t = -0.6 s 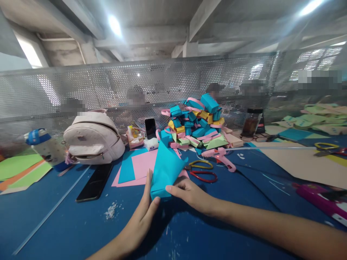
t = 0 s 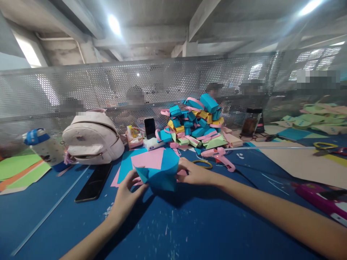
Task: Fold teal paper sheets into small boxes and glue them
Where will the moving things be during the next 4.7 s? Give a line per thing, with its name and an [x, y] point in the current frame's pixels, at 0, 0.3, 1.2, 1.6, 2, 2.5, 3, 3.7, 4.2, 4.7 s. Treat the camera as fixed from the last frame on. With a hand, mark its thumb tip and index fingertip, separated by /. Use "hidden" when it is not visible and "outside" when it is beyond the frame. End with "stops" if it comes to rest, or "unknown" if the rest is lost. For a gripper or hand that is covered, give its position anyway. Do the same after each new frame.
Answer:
folded teal paper sheet: [160, 176] [163, 184] [168, 193] [157, 183] [164, 184] [161, 177] [159, 171] [164, 168] [175, 189] [173, 189]
left hand: [147, 181]/[145, 169] [151, 194]/[154, 186] [150, 205]/[161, 192] [151, 205]/[150, 182] [153, 201]/[156, 196] [147, 182]/[142, 180] [149, 185]/[145, 177] [146, 183]/[140, 164] [157, 202]/[158, 187] [152, 197]/[155, 200]
right hand: [175, 179]/[170, 176] [173, 189]/[167, 176] unknown

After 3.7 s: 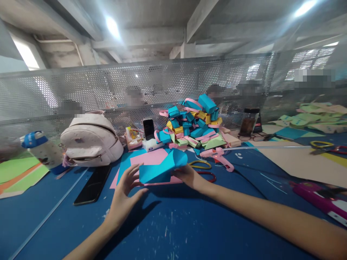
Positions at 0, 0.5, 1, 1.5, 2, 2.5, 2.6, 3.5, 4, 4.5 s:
folded teal paper sheet: [163, 169] [174, 190] [172, 190] [173, 191] [173, 190] [164, 168] [162, 169] [160, 176] [167, 193] [168, 212]
left hand: [145, 185]/[139, 166] [156, 204]/[157, 189] [151, 198]/[154, 201] [154, 203]/[155, 205] [155, 203]/[156, 204] [145, 185]/[141, 169] [144, 185]/[141, 172] [146, 190]/[146, 173] [151, 200]/[154, 184] [152, 194]/[154, 177]

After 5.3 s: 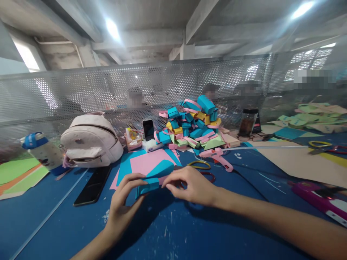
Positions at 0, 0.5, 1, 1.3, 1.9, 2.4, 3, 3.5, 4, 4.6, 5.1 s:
folded teal paper sheet: [153, 180] [160, 180] [164, 183] [165, 182] [161, 183] [164, 173] [163, 176] [158, 180] [162, 186] [161, 192] [161, 194]
left hand: [144, 191]/[146, 185] [147, 201]/[158, 198] [155, 205]/[161, 188] [156, 204]/[162, 189] [158, 213]/[160, 188] [155, 200]/[145, 172] [157, 202]/[140, 168] [155, 194]/[154, 185] [156, 197]/[151, 203] [156, 201]/[152, 205] [155, 207]/[156, 190]
right hand: [167, 186]/[162, 188] [160, 195]/[158, 199] [161, 199]/[156, 199] [160, 200]/[157, 201] [161, 190]/[158, 198] [162, 185]/[163, 197] [161, 189]/[157, 191] [167, 184]/[178, 185] [169, 203]/[158, 182] [170, 212]/[157, 191] [169, 218]/[155, 196]

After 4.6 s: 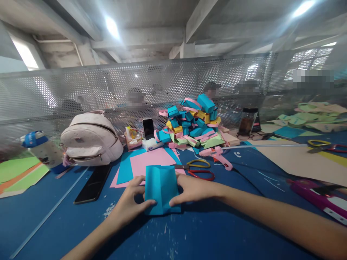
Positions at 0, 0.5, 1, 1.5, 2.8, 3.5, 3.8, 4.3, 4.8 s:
folded teal paper sheet: [161, 189] [161, 191] [160, 170] [158, 174] [159, 174] [152, 169] [148, 168] [159, 175] [166, 196]
left hand: [156, 198]/[152, 202] [155, 204]/[156, 187] [156, 195]/[140, 166] [159, 197]/[136, 166] [157, 194]/[150, 172] [150, 188]/[140, 170] [149, 187]/[138, 169] [154, 200]/[136, 169] [140, 189]/[145, 177]
right hand: [170, 209]/[157, 189] [168, 215]/[155, 194] [162, 180]/[164, 183] [162, 179]/[156, 192] [159, 186]/[155, 189] [166, 170]/[169, 175] [189, 173]/[194, 183] [171, 208]/[165, 192] unknown

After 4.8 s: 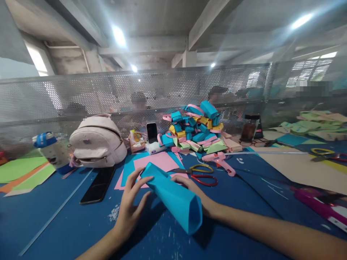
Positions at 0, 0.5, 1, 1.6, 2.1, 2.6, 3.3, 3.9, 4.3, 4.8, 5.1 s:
folded teal paper sheet: [172, 197] [177, 198] [179, 202] [178, 200] [174, 208] [174, 206] [157, 191] [155, 195] [158, 198] [160, 209] [160, 200]
left hand: [147, 190]/[152, 178] [151, 192]/[153, 187] [154, 196]/[155, 179] [153, 196]/[157, 180] [151, 197]/[158, 185] [152, 195]/[158, 184] [155, 200]/[154, 180] [150, 191]/[151, 189] [154, 194]/[156, 195] [161, 204]/[163, 207] [157, 198]/[154, 204]

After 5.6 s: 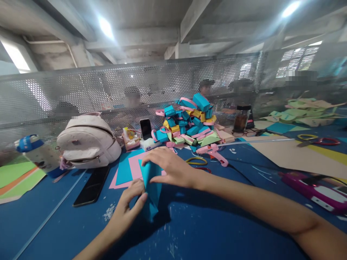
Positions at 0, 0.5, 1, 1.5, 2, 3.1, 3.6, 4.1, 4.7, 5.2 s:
folded teal paper sheet: [152, 188] [150, 172] [144, 174] [144, 184] [146, 194] [147, 196] [149, 193] [144, 177] [146, 177] [145, 181]
left hand: [147, 193]/[148, 199] [143, 186]/[146, 187] [129, 178]/[136, 174] [129, 178]/[136, 176] [133, 184]/[143, 181] [139, 185]/[147, 184] [142, 190]/[149, 192] [139, 182]/[139, 184] [144, 190]/[143, 184] [143, 193]/[144, 183]
right hand: [149, 182]/[143, 166] [155, 158]/[152, 137] [157, 162]/[150, 156] [155, 165]/[153, 168] [150, 176]/[146, 179] [151, 182]/[148, 183] [153, 186]/[154, 188] [150, 178]/[154, 178] unknown

